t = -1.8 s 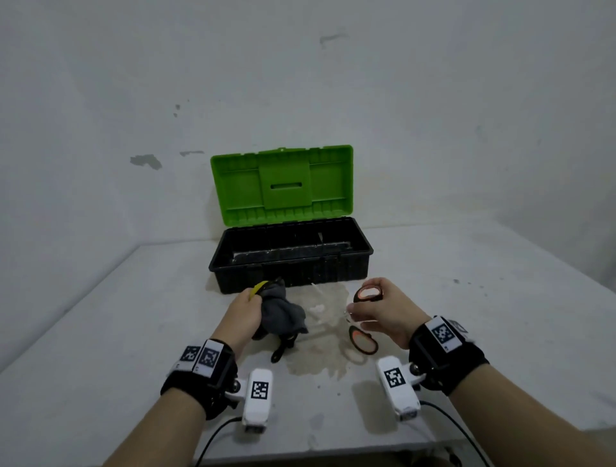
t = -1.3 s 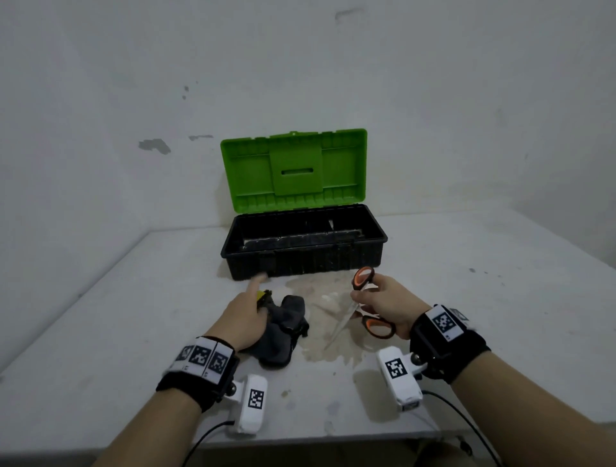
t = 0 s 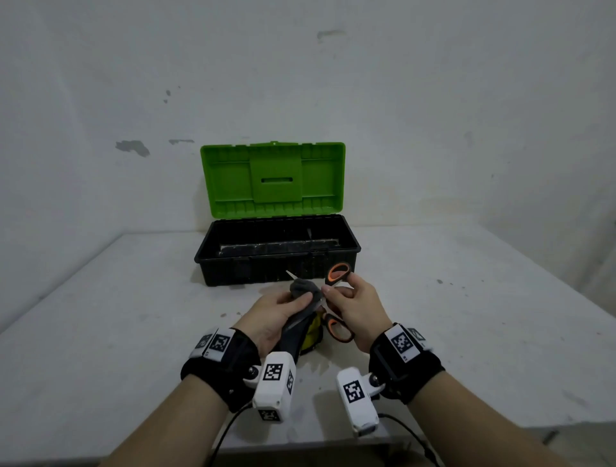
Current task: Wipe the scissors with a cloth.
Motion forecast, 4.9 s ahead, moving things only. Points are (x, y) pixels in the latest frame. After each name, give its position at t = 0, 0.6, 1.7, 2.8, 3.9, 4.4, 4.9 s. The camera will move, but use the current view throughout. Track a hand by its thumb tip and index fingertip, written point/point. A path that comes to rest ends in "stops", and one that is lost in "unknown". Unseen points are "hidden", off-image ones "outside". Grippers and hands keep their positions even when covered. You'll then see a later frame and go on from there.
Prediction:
orange and black handled scissors: (324, 301) (322, 301) (317, 302) (338, 297) (346, 291) (332, 274) (324, 291)
grey and yellow cloth: (302, 319) (302, 313) (293, 316) (264, 312) (253, 304) (304, 313) (306, 312)
left hand: (310, 295)/(313, 294) (309, 291)/(316, 291) (302, 291)/(309, 295) (267, 267)/(275, 279) (251, 259)/(261, 271) (304, 288)/(314, 291) (310, 283)/(318, 284)
right hand: (324, 287)/(326, 285) (323, 288)/(324, 286) (315, 289)/(317, 287) (336, 283)/(337, 282) (346, 279)/(346, 277) (338, 266)/(345, 264) (329, 290)/(337, 287)

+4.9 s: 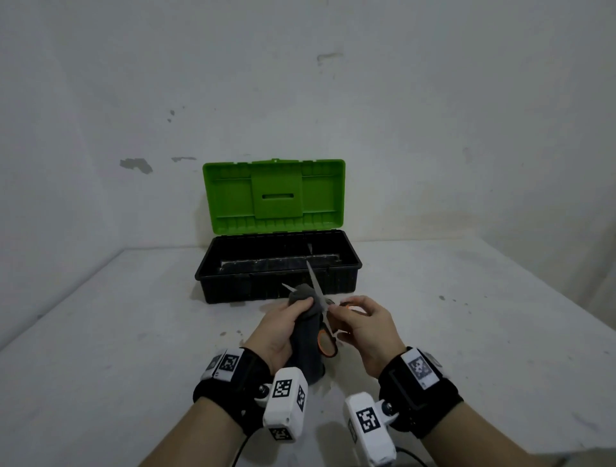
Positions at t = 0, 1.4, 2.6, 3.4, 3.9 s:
orange and black handled scissors: (325, 310) (328, 319) (327, 328) (326, 330) (319, 316)
grey and yellow cloth: (307, 331) (309, 342) (287, 331) (293, 332) (301, 327)
left hand: (311, 301)/(319, 302) (315, 311)/(324, 314) (284, 290)/(296, 295) (296, 293)/(305, 301) (315, 306)/(317, 312)
right hand: (330, 309)/(338, 306) (337, 321)/(331, 315) (334, 320)/(332, 330) (332, 323)/(332, 334) (325, 306)/(323, 317)

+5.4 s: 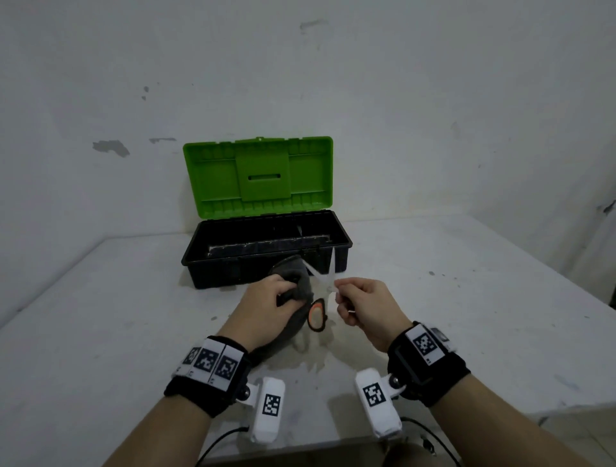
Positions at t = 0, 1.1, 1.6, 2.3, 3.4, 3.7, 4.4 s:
orange and black handled scissors: (327, 290) (328, 283) (315, 282) (337, 279) (313, 283) (324, 292) (314, 283)
grey and yellow cloth: (289, 305) (275, 311) (295, 320) (288, 319) (299, 316) (269, 317) (297, 314)
left hand: (303, 294)/(308, 297) (270, 277)/(281, 288) (291, 280)/(303, 292) (288, 305)/(295, 291) (304, 294)/(311, 294) (258, 274)/(269, 279) (307, 291)/(309, 291)
right hand: (342, 289)/(333, 290) (337, 287)/(326, 284) (318, 286)/(311, 282) (340, 284)/(337, 282) (316, 292)/(312, 299) (328, 293)/(324, 302) (320, 290)/(312, 300)

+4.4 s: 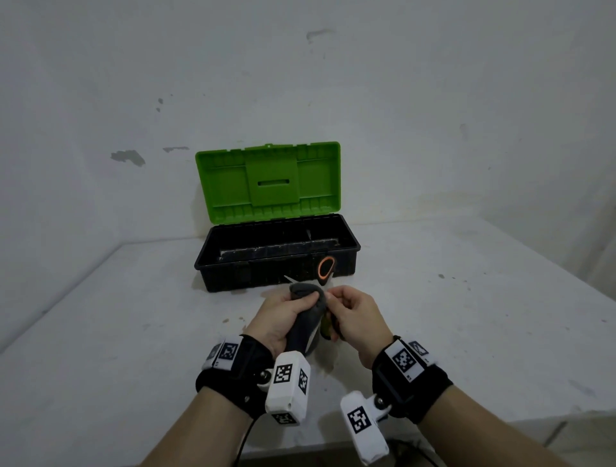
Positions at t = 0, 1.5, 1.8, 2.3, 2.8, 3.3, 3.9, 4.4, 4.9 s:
orange and black handled scissors: (322, 286) (346, 293) (348, 273) (342, 278) (342, 291) (339, 294) (351, 294) (337, 289) (341, 290)
grey and yellow cloth: (306, 317) (263, 319) (292, 321) (310, 319) (321, 319) (323, 321) (290, 319) (319, 318) (298, 319)
left hand: (315, 294)/(318, 294) (256, 277)/(262, 283) (296, 300)/(299, 303) (315, 290)/(319, 293) (326, 290)/(332, 294) (331, 292)/(340, 297) (276, 278)/(291, 289) (327, 293)/(332, 295) (293, 278)/(302, 287)
right hand: (328, 293)/(321, 303) (351, 296)/(346, 307) (353, 275)/(348, 276) (341, 278)/(341, 283) (342, 282)/(335, 287) (339, 289)/(333, 297) (352, 285)/(347, 291) (338, 284)/(331, 287) (346, 286)/(341, 292)

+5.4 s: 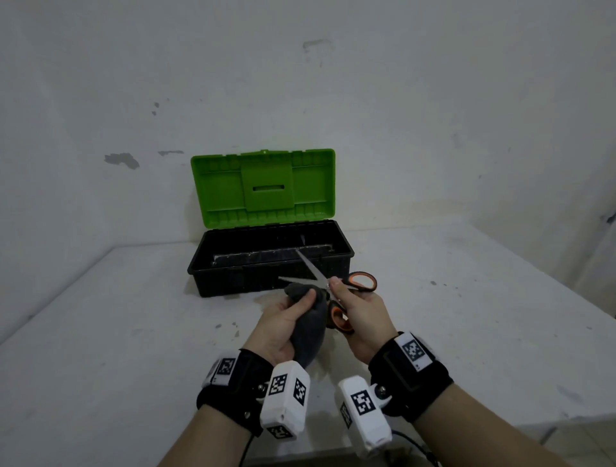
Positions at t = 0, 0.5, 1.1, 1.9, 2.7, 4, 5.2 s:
orange and black handled scissors: (329, 287) (342, 296) (331, 288) (323, 298) (329, 281) (333, 317) (350, 302)
grey and yellow cloth: (309, 321) (279, 328) (316, 328) (317, 329) (330, 323) (313, 325) (288, 324)
left hand: (313, 294)/(320, 296) (272, 279)/(276, 292) (322, 299)/(325, 302) (325, 294)/(326, 312) (343, 304)/(341, 305) (319, 304)/(320, 306) (292, 287)/(295, 282)
right hand: (331, 281)/(324, 285) (343, 288)/(340, 291) (341, 282)/(336, 285) (327, 294)/(321, 299) (339, 282)/(330, 282) (344, 298)/(339, 307) (368, 289)/(359, 294)

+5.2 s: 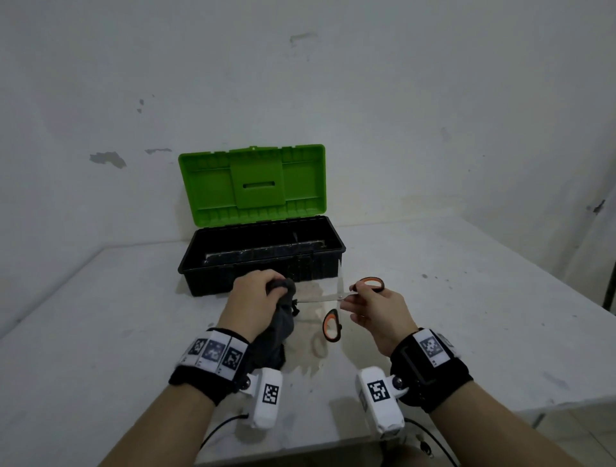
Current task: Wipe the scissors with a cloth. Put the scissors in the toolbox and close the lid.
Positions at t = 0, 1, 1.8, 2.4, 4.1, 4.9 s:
orange and black handled scissors: (341, 298) (309, 267) (309, 259) (296, 252) hidden hidden
grey and yellow cloth: (276, 321) (223, 322) stops
left hand: (283, 283)/(285, 278) (284, 280)/(290, 292) (304, 278)/(307, 277) (245, 247)/(251, 255) (187, 262)/(186, 259) (172, 144)/(186, 162)
right hand: (359, 284)/(350, 289) (329, 271)/(325, 271) (317, 270)/(328, 271) (292, 256)/(309, 276) (220, 248)/(234, 251) (321, 132)/(322, 157)

